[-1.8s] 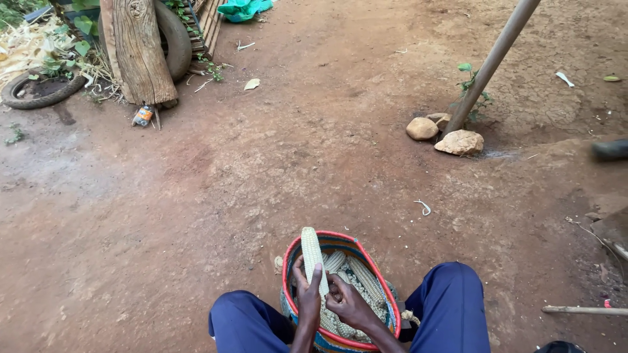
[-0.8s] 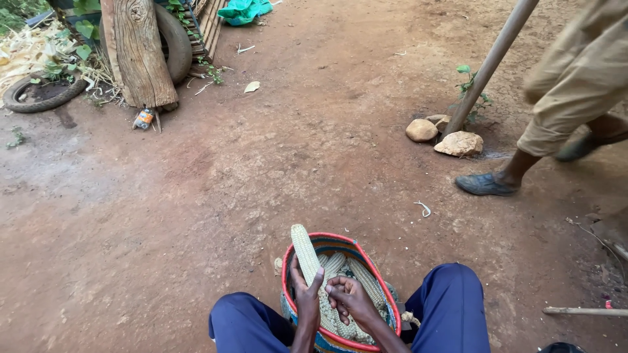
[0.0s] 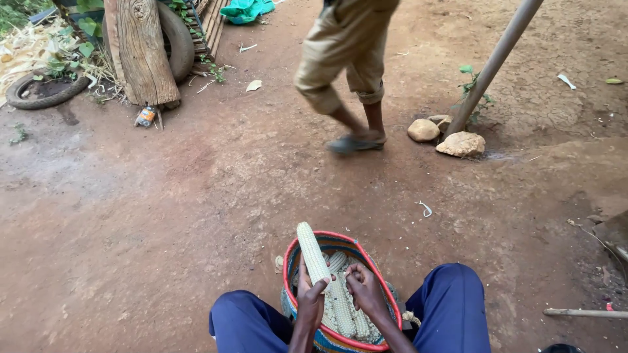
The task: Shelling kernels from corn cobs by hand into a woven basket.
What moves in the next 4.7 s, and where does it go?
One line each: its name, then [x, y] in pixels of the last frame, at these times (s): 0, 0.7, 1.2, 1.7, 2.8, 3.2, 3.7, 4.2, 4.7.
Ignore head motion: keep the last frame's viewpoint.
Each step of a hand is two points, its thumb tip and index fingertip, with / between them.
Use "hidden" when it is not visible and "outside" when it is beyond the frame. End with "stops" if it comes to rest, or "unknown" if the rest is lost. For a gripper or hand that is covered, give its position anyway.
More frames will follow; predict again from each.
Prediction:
right hand: [346, 271]/[345, 276] [336, 278]/[337, 279] [336, 279]/[336, 279] [334, 279]/[336, 281] [331, 294]/[330, 287] [330, 293]/[331, 287] [330, 295]/[327, 279] [331, 294]/[330, 289] [330, 294]/[331, 290]

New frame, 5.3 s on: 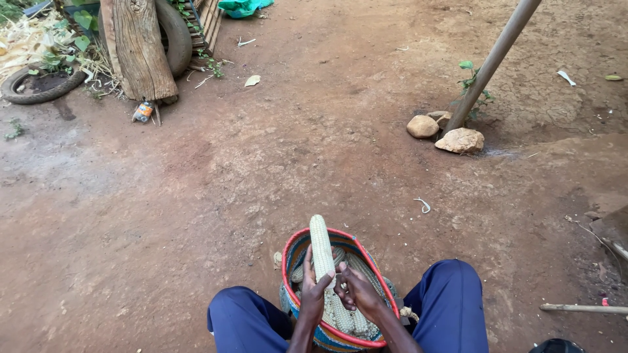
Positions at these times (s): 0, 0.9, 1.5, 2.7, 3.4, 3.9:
white corn cob: [322, 250] [345, 252] [345, 251] [344, 249] [325, 253] [311, 258]
left hand: [333, 272]/[312, 244] [345, 282]/[335, 250] [342, 283]/[334, 249] [345, 277]/[342, 258] [339, 277]/[327, 253] [334, 274]/[323, 252]
right hand: [340, 265]/[331, 271] [342, 264]/[341, 259] [337, 269]/[342, 255] [342, 266]/[342, 258] [326, 288]/[326, 271] [329, 281]/[331, 267]

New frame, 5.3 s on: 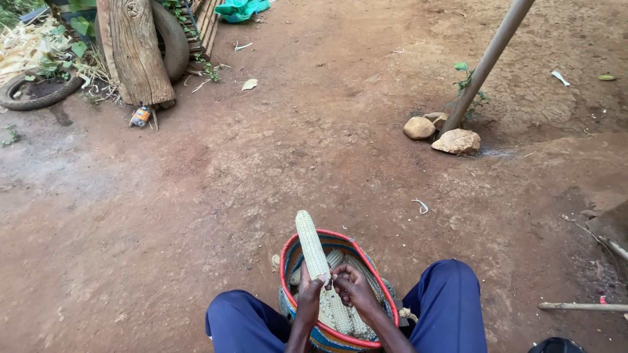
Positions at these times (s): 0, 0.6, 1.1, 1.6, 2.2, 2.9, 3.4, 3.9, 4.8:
white corn cob: [313, 246] [321, 248] [321, 249] [317, 251] [319, 255] stops
left hand: [323, 278]/[315, 254] [331, 279]/[321, 253] [337, 279]/[325, 258] [335, 279]/[325, 261] [332, 286]/[325, 264] [338, 285]/[325, 258] [337, 284]/[326, 261] [334, 288]/[324, 261] [332, 286]/[321, 262]

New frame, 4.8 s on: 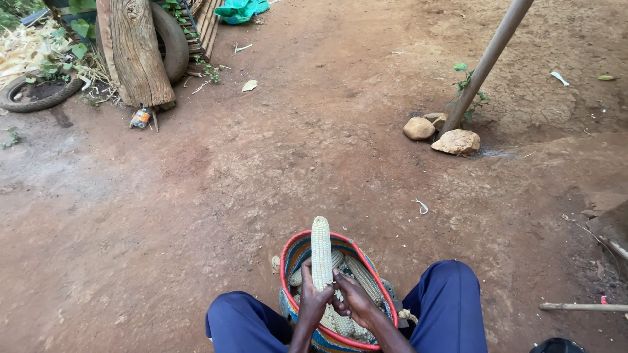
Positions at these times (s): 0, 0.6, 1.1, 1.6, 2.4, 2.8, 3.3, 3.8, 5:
left hand: [331, 287]/[321, 263] [331, 284]/[320, 260] [331, 277]/[321, 258] [337, 277]/[323, 263] [335, 278]/[322, 262] [324, 274]/[317, 257] [325, 279]/[312, 258] [325, 283]/[311, 253] [324, 277]/[317, 252]

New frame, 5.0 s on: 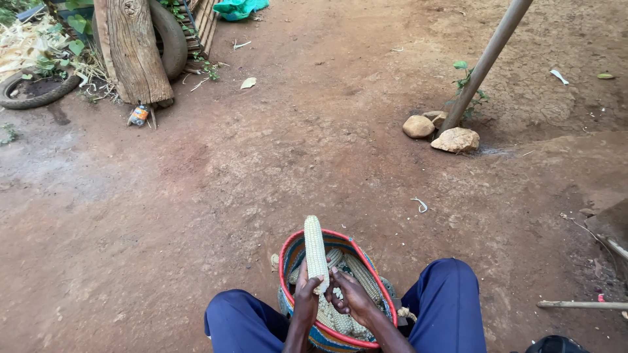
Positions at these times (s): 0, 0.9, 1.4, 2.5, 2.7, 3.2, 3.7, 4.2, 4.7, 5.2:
left hand: [323, 275]/[317, 251] [319, 277]/[305, 253] [322, 273]/[308, 253] [323, 276]/[308, 252] [323, 273]/[308, 252] [306, 272]/[301, 250] [315, 274]/[309, 252] [315, 274]/[309, 253] [319, 276]/[309, 254] [312, 275]/[298, 253]
right hand: [333, 269]/[322, 275] [329, 272]/[328, 283] [333, 264]/[327, 281] [334, 266]/[331, 282] [333, 267]/[327, 279] [321, 283]/[321, 275] stops

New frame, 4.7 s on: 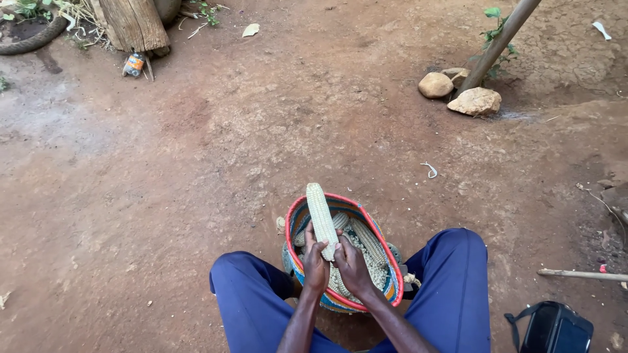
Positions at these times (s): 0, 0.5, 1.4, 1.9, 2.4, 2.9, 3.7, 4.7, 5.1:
left hand: [326, 240]/[316, 218] [319, 239]/[304, 217] [333, 241]/[312, 215] [330, 238]/[318, 216] [336, 249]/[313, 214] [330, 245]/[309, 215] [334, 252]/[314, 215] [333, 249]/[311, 215] [331, 240]/[311, 215]
right hand: [334, 245]/[326, 236] [331, 245]/[333, 240] [334, 241]/[334, 240] [348, 237]/[346, 244] [343, 233]/[339, 241] [342, 234]/[341, 243] [343, 232]/[335, 238] stops

